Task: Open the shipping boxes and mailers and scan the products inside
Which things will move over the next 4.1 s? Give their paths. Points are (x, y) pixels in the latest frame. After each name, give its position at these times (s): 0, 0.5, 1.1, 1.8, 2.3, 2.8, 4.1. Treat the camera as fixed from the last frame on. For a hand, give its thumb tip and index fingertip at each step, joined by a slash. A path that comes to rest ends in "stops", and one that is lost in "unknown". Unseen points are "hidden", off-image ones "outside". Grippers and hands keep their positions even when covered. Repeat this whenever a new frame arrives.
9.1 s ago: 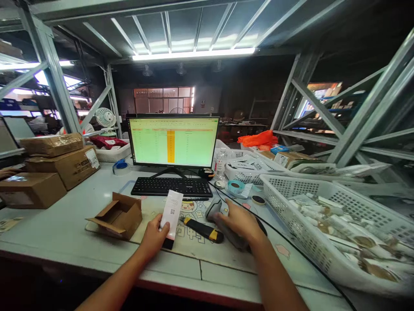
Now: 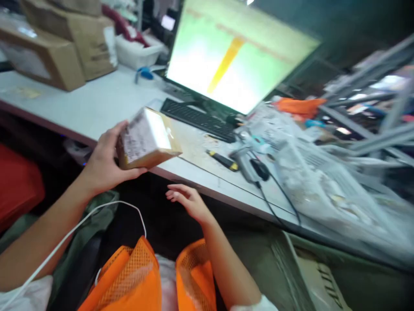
gray barcode scanner: (246, 165) (247, 158) (237, 177) (250, 154) hidden hidden (255, 160)
small taped cardboard box with label: (148, 140) (206, 146) (196, 140) (197, 141) (196, 142) (195, 138) (196, 142)
black and yellow utility knife: (223, 161) (223, 161) (223, 161) (223, 161) (223, 161) (226, 161) (229, 142)
left hand: (145, 172)/(129, 124) (195, 156)/(199, 128) (189, 147)/(182, 124) (190, 149)/(183, 127) (189, 149)/(182, 127) (189, 145)/(179, 123) (185, 151)/(185, 126)
right hand: (173, 192)/(167, 187) (245, 161)/(251, 157) (236, 191)/(230, 181) (251, 146)/(255, 146) (226, 134)/(223, 131) (216, 148)/(217, 145) (228, 136)/(221, 134)

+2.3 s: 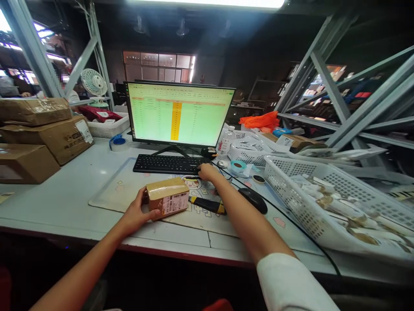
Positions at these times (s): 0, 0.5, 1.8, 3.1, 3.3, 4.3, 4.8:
small taped cardboard box with label: (167, 198) (164, 194) (166, 199) (150, 182) (157, 193) (162, 194) (154, 200)
black and yellow utility knife: (208, 205) (210, 204) (201, 187) (207, 185) (203, 187) (180, 199) (182, 195)
left hand: (160, 211)/(151, 186) (158, 206)/(146, 183) (157, 213)/(150, 187) (147, 197)/(139, 169) (153, 201)/(155, 176) (157, 203)/(161, 181) (150, 210)/(138, 181)
right hand: (201, 174)/(198, 170) (192, 195)/(194, 189) (194, 185)/(188, 183) (198, 183)/(193, 184) (194, 188)/(191, 182) (179, 205)/(174, 203) (178, 198)/(170, 192)

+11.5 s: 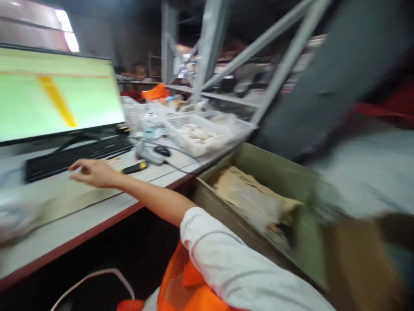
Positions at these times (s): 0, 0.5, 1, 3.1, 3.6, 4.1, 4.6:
round white jar: hidden (28, 210) (37, 196) (6, 226) (7, 226) (48, 205) (66, 204)
clear plastic wrap: hidden (26, 213) (3, 212) hidden hidden hidden hidden
right hand: (73, 174)/(75, 172) (39, 206)/(41, 198) (47, 194)/(45, 185) unknown

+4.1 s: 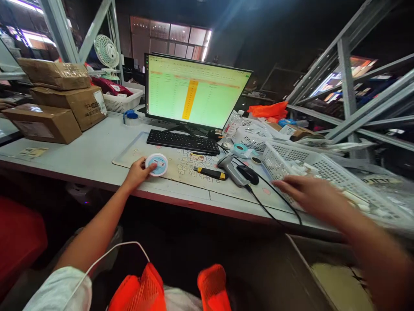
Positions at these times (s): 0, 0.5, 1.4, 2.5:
gray barcode scanner: (232, 171) (229, 165) (200, 172) (237, 172)
round white jar: (157, 164) (163, 169) (168, 173) (162, 167)
left hand: (158, 163)/(152, 165) (166, 164)/(160, 154) (170, 176)/(170, 162) (164, 163)/(160, 165)

